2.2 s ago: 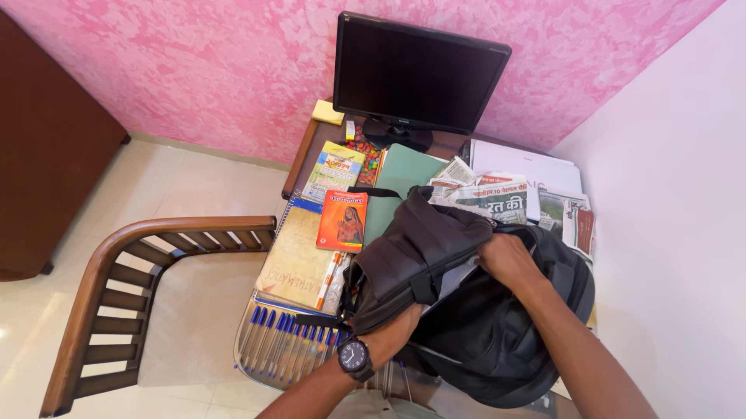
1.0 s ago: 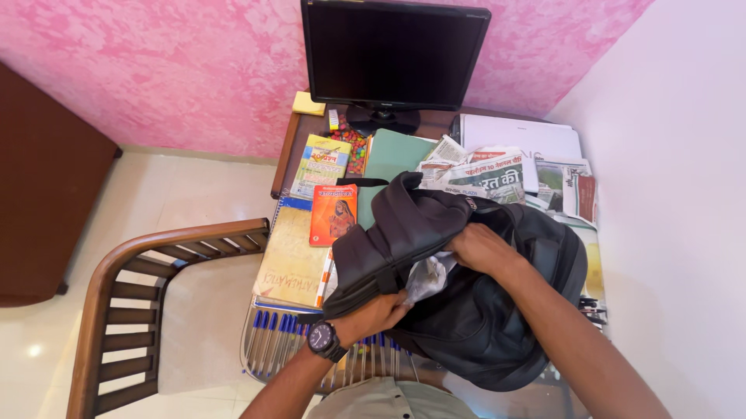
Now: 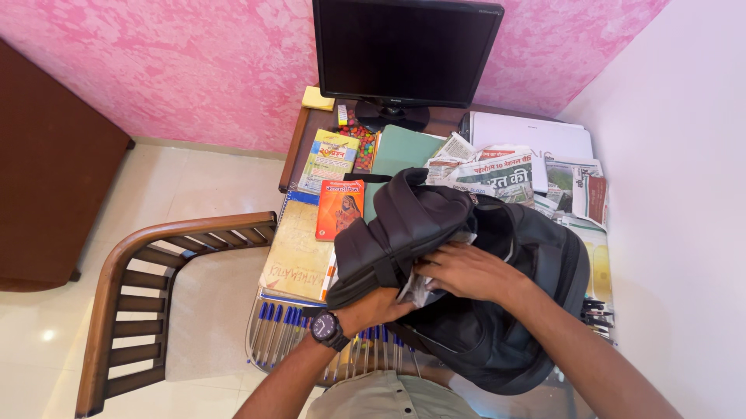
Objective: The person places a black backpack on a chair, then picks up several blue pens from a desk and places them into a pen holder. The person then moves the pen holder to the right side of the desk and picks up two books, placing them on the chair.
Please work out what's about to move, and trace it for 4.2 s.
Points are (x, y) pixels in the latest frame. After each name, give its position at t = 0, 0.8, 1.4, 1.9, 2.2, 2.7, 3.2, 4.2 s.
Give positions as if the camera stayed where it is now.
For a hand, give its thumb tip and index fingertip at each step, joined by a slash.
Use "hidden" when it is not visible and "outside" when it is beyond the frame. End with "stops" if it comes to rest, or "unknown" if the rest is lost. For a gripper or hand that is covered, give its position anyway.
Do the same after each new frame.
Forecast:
black backpack: (466, 283) (468, 281) (470, 280) (473, 277) (471, 281) (473, 275) (492, 281) (496, 293)
crumpled white packet: (422, 286) (428, 279) (433, 274) (432, 282) (441, 269) (440, 265) (457, 273) (457, 273)
left hand: (410, 306)/(405, 270) (408, 279)/(404, 259) (402, 304)/(407, 293) (415, 310)/(409, 293) (392, 307)/(406, 265) (409, 260)/(390, 283) (431, 233)/(437, 221) (459, 301)/(445, 258)
right hand: (433, 290)/(417, 270) (434, 241)/(419, 221) (455, 247)/(440, 243) (440, 250)/(424, 226) (457, 235)/(444, 227) (470, 265)/(467, 246) (524, 333)/(520, 301) (484, 186)/(480, 178)

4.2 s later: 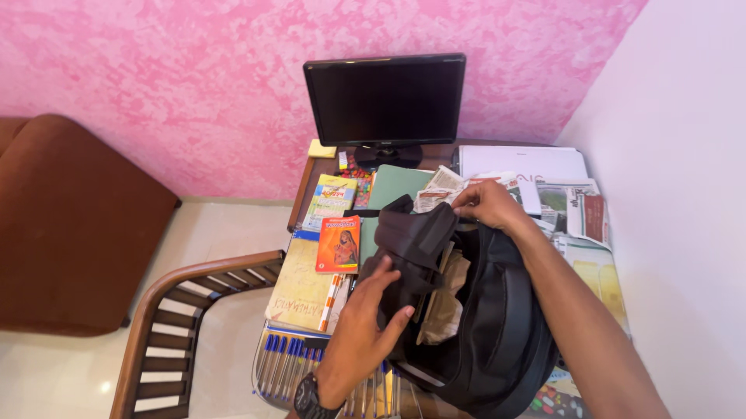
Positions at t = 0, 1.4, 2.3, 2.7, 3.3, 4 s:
black backpack: (464, 308) (472, 305) (475, 302) (465, 300) (467, 304) (383, 218)
left hand: (408, 309)/(394, 272) (483, 285)/(450, 280) (457, 273)/(447, 246) (438, 286)/(417, 259) (441, 384)/(410, 332) (326, 269)/(321, 248)
right hand: (458, 213)/(454, 206) (466, 375)/(475, 369) (404, 389)/(402, 382) outside (510, 372)/(556, 358) (423, 230)/(429, 215)

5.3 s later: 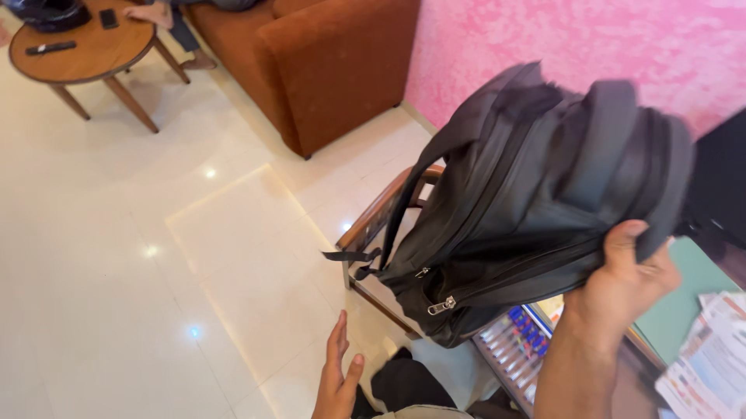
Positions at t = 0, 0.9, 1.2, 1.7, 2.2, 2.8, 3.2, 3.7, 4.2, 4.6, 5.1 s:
black backpack: (530, 198) (446, 227) (463, 238) stops
left hand: (359, 350)/(342, 316) (445, 235)/(437, 213) (475, 244)/(479, 220) (469, 313)/(490, 288) (503, 404)/(522, 398) outside outside outside outside outside outside
right hand: (632, 216)/(633, 197) (465, 238)/(482, 231) (482, 268)/(510, 260) (467, 360)/(496, 371) outside outside outside outside outside outside outside

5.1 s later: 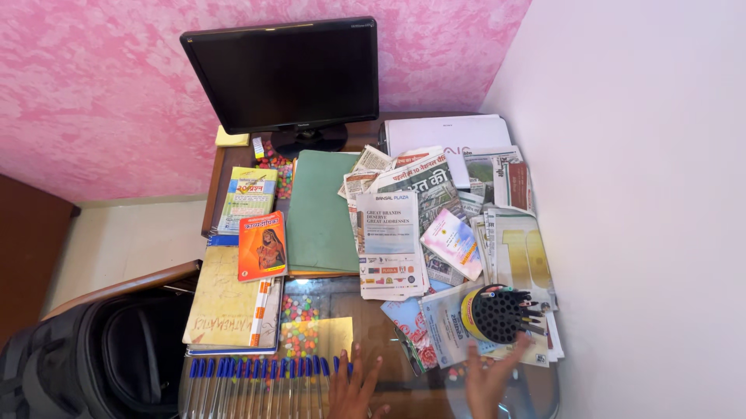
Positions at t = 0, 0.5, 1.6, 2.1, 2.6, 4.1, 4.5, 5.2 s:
yellow and black pen holder: (494, 314) (489, 313) (361, 331) (323, 320) stops
blue-capped pen: hidden hidden (310, 404) (310, 404) (328, 384) (307, 339) (312, 333) (317, 329)
left hand: (389, 406)/(379, 360) (402, 401)/(397, 350) (294, 408)/(280, 368) (290, 405)/(279, 371) (313, 410)/(306, 378) (313, 417)/(305, 376) outside/(313, 378) (318, 416)/(310, 374)
right hand: (472, 345)/(523, 337) (487, 335)/(520, 330) (394, 338)/(393, 323) (367, 341)/(365, 345) (360, 380)/(361, 358) (353, 319)/(360, 313) stops

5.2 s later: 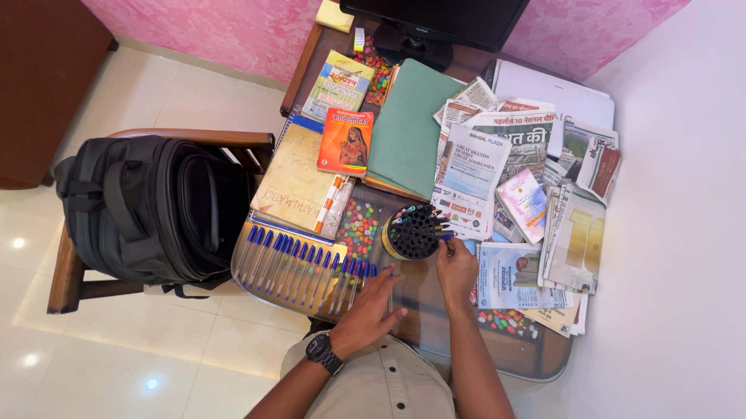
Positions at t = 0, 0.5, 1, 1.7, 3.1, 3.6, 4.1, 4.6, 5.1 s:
blue-capped pen: (392, 291) (389, 287) (412, 279) (448, 240) (435, 244) hidden hidden hidden hidden
blue-capped pen: hidden hidden hidden (376, 268) (399, 278) (410, 273) (464, 256) (443, 243) (438, 246)
blue-capped pen: hidden hidden hidden (363, 277) (363, 277) (363, 277) (377, 270) (381, 270) (395, 269)
left hand: (403, 314)/(400, 276) (391, 295)/(385, 287) (388, 286)/(379, 277) (379, 281)/(383, 273) (395, 284)/(396, 270) (406, 282)/(406, 267) (375, 277)/(373, 266) (371, 278)/(373, 280) (389, 278)/(383, 277)
right hand: (442, 242)/(446, 243) (413, 266)/(416, 271) (408, 288)/(413, 277) (445, 248)/(456, 238) (440, 247)/(443, 236) (425, 268)/(429, 258) (470, 259)/(475, 254) (447, 244)/(454, 239) (434, 251)/(441, 244)

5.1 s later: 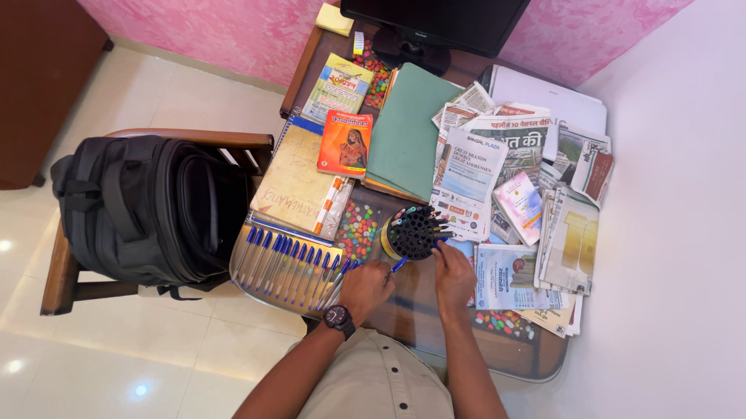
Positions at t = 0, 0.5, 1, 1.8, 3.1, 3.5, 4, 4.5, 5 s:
blue-capped pen: (395, 268) (391, 268) (396, 271) (409, 274) (399, 289) stops
blue-capped pen: (343, 282) (343, 282) (343, 282) (343, 282) (375, 273) (399, 279) (453, 260) (441, 255) (428, 250)
blue-capped pen: (335, 283) (335, 283) (335, 283) (335, 283) (335, 283) (335, 283) (377, 281) (395, 257) (412, 246)
left hand: (389, 277)/(383, 276) (387, 276)/(383, 274) (391, 279)/(388, 275) (400, 285)/(399, 277) (367, 285)/(368, 271) (395, 291)/(397, 278) (370, 292)/(368, 283) (393, 271)/(386, 264) (412, 252)/(407, 243)
right hand: (435, 250)/(442, 244) (437, 245)/(444, 241) (433, 250)/(436, 245) (408, 278)/(413, 271) (407, 286)/(424, 267) (401, 283)/(402, 275) (453, 265)/(461, 261) (437, 259)/(445, 252) (425, 254)/(432, 247)

